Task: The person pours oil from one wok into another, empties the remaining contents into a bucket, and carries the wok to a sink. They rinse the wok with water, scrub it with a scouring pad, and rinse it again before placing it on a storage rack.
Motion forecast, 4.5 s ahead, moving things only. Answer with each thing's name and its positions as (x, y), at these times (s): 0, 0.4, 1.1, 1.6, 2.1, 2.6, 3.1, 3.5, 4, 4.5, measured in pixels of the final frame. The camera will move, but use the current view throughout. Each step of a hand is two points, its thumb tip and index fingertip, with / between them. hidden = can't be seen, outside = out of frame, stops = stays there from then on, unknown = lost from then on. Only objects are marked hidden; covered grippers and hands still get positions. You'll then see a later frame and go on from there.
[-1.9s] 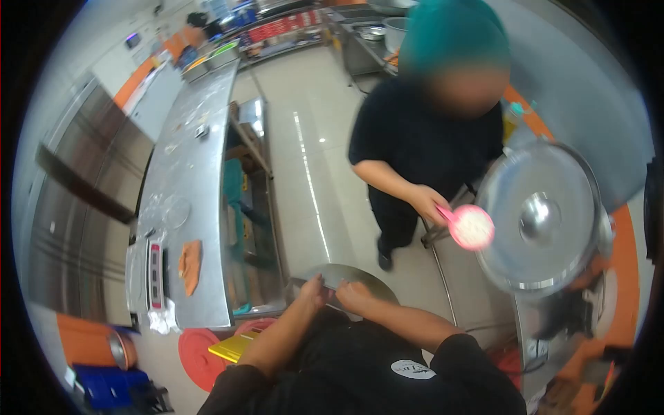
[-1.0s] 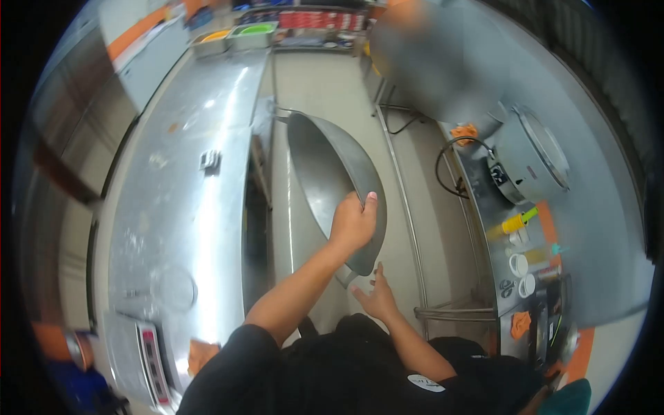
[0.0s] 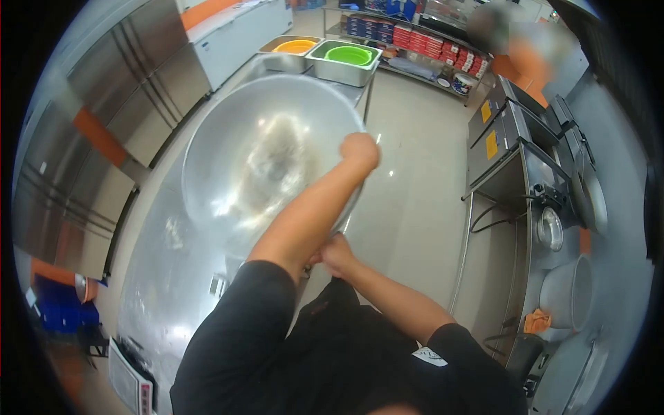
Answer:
large shiny aluminium wok: (275, 166) (270, 140) hidden hidden hidden hidden hidden (268, 143) stops
metal probe thermometer: hidden hidden (582, 158) (582, 158) (583, 156) (588, 146) (593, 134) (591, 137) (505, 91) (322, 67)
left hand: (365, 151)/(362, 149) (329, 115)/(325, 117) (439, 140)/(431, 140) (461, 106)/(458, 108) (455, 105)/(452, 107) (463, 97)/(461, 99) (471, 97)/(469, 98) (480, 105)/(477, 105) (490, 122)/(487, 122) (471, 129)/(468, 128)
right hand: (309, 233)/(303, 235) (323, 178)/(315, 186) (476, 206)/(481, 213) (517, 126)/(516, 131) (582, 141)/(587, 146) (580, 139)/(583, 140) (589, 117)/(593, 118) (581, 116)/(586, 120) (501, 73)/(503, 77) (338, 55)/(326, 49)

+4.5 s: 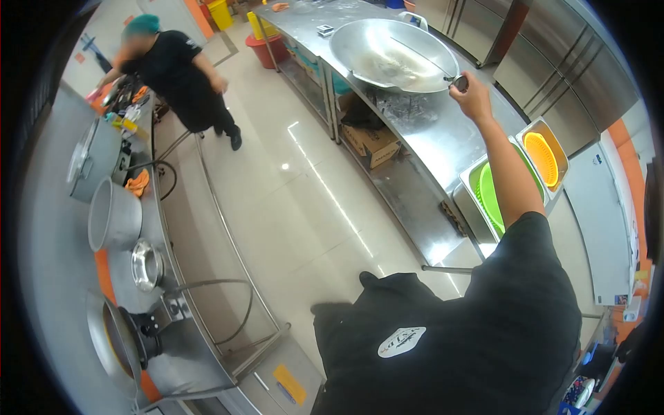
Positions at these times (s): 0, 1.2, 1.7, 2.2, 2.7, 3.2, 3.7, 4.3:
left hand: (313, 350)/(319, 348) (285, 298)/(288, 295) (241, 295)/(246, 297) outside (138, 414)/(140, 411) (137, 414)/(142, 414) outside/(138, 413) outside
right hand: (454, 85)/(463, 72) (431, 100)/(423, 80) (215, 136)/(205, 139) (93, 257)/(93, 257) (77, 288)/(80, 285) (79, 292)/(81, 290) (75, 295)/(78, 295) (64, 261)/(68, 261)

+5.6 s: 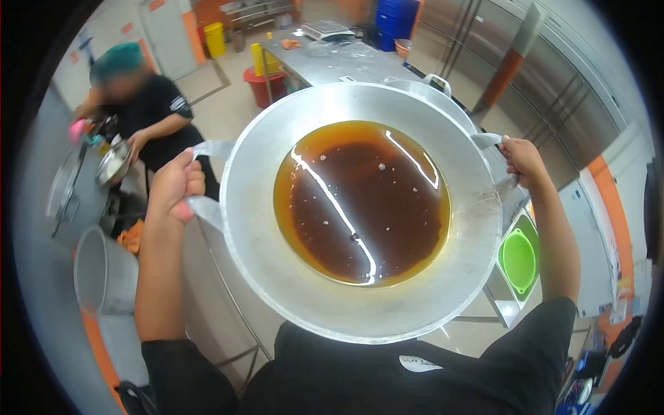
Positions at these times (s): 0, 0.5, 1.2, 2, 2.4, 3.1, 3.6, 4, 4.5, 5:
aluminium wok with brown sediment: (361, 210) (368, 244) (383, 226) (378, 230) (374, 233) (378, 233) (383, 223) (388, 213) (390, 199) (391, 186)
left hand: (192, 146)/(188, 159) (238, 135)/(235, 142) (313, 101)/(311, 103) (322, 110)/(317, 109) (321, 117)/(314, 116) (319, 126)/(314, 126) (321, 138)/(316, 139) (325, 141)/(319, 142) stops
right hand: (503, 135)/(504, 149) (542, 216)/(536, 228) (544, 244)/(538, 254) (542, 242)/(537, 254) (543, 233)/(539, 245) (558, 209)/(558, 216) (563, 168)/(565, 172) (565, 141)/(568, 143) (557, 101)/(561, 105) (543, 73)/(548, 77)

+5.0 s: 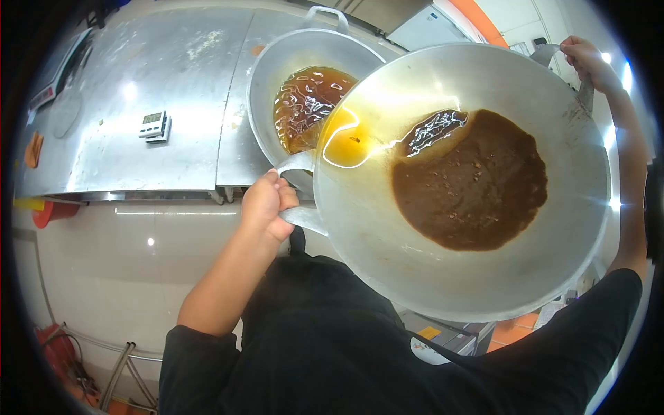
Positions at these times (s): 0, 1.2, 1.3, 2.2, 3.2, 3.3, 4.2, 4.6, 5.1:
aluminium wok with brown sediment: (462, 182) (458, 183) (453, 189) (496, 275) outside (94, 406) hidden hidden hidden
left hand: (277, 167)/(276, 177) (267, 161)/(271, 172) (271, 151)/(271, 162) (426, 199)/(353, 275) unknown
right hand: (563, 44)/(567, 50) (565, 64)/(567, 68) (569, 89)/(570, 94) (575, 195)/(570, 194) unknown

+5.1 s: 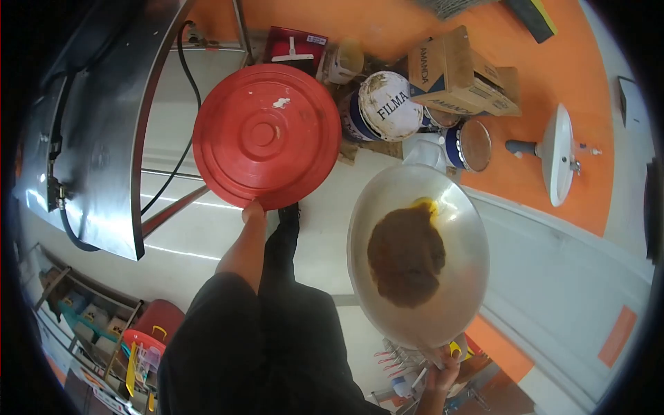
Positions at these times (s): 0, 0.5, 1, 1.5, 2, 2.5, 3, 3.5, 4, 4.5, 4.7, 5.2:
aluminium wok with brown sediment: (417, 256) (411, 200) (399, 197) (390, 201) (382, 200) (379, 204) (375, 197) (335, 207) (344, 208) (336, 225) (311, 233) (282, 225)
round red bucket lid: (266, 136) (254, 92) (238, 74) (233, 78) (202, 99) (191, 99) stops
left hand: (251, 192)/(255, 199) (230, 129)/(225, 145) (203, 92)/(199, 95) (202, 99)/(196, 101) (200, 128)/(204, 128) (267, 231)/(270, 229) (284, 235)/(286, 229) (338, 261)/(336, 254) (353, 252)/(338, 250) (363, 270)/(351, 264) (340, 279)/(332, 273) (314, 286)/(299, 283)
right hand: (444, 356)/(454, 350) (477, 288)/(483, 280) (478, 267)/(486, 261) (469, 271)/(478, 265) (465, 271)/(475, 265) (466, 261)/(477, 254) (464, 209)/(460, 202) (405, 235)/(395, 218) (431, 195)/(413, 197) (401, 205)/(389, 210) (383, 218)/(377, 221) (372, 227)/(364, 229)

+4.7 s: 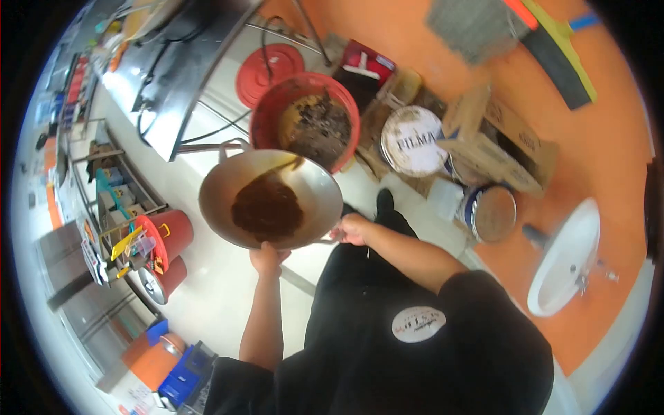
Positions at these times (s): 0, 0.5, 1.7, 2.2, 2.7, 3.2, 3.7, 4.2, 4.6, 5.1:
aluminium wok with brown sediment: (270, 200) (259, 188) (246, 195) (250, 199) (251, 200) (251, 200) (252, 198) stops
grey slotted spatula: hidden hidden hidden (296, 50) (276, 195) (296, 180) (275, 205) (268, 207) (262, 193) (282, 202)
left hand: (268, 238)/(270, 234) (250, 232)/(246, 227) (247, 236)/(244, 237) (249, 238)/(247, 238) (250, 237)/(249, 237) (250, 237)/(250, 237) (256, 234)/(253, 235) (260, 231)/(250, 238) (260, 228)/(248, 236) (255, 228)/(248, 232)

